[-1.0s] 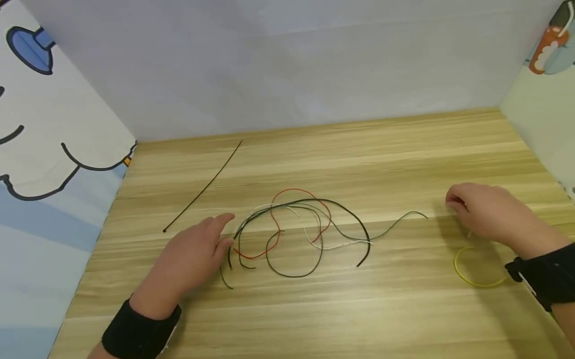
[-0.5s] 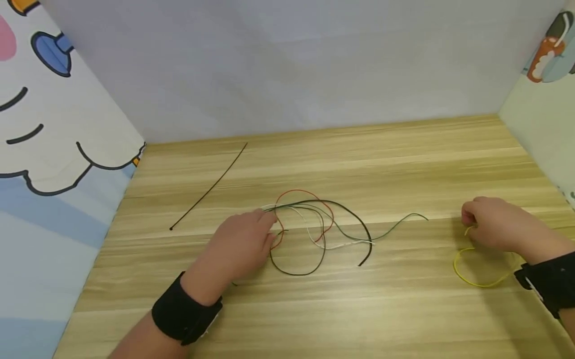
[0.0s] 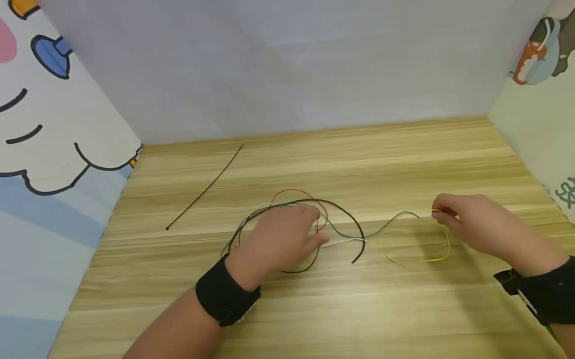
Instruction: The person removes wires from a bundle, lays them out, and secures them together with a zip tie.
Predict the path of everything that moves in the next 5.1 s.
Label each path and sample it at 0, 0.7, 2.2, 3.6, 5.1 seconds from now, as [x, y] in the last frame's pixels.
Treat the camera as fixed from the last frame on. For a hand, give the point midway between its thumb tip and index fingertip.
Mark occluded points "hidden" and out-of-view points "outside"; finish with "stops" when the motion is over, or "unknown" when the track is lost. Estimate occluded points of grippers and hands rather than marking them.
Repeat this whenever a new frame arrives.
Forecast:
yellow wire: [437, 273] [377, 262] [287, 204] hidden [299, 206]
bundle of colored wires: [301, 201] [301, 201] [301, 201] [288, 205] [302, 208]
left hand: [316, 226] [360, 240] [233, 222] [279, 207] [270, 214]

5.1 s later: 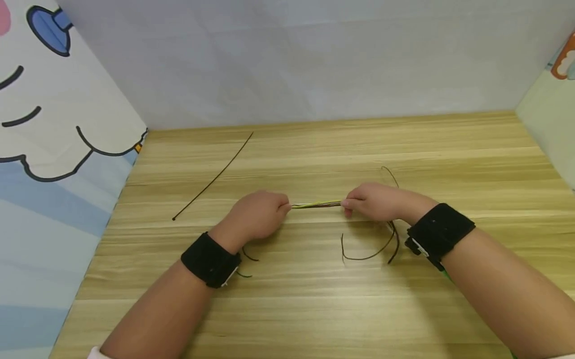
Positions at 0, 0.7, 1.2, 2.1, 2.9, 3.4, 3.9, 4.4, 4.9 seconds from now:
yellow wire: [314, 203] [324, 200] [327, 205] [312, 201] [313, 202] [313, 202] [313, 202] [313, 202] [307, 202]
black zip tie: [216, 177] [216, 177] [216, 177] [216, 177] [216, 177] [216, 177] [220, 182] [298, 182] [311, 216]
left hand: [282, 210] [275, 211] [279, 212] [286, 210] [242, 185] [186, 199] [196, 202] [245, 210] [291, 266]
right hand: [338, 208] [361, 202] [364, 213] [340, 209] [340, 211] [344, 215] [345, 219] [328, 190] [322, 199]

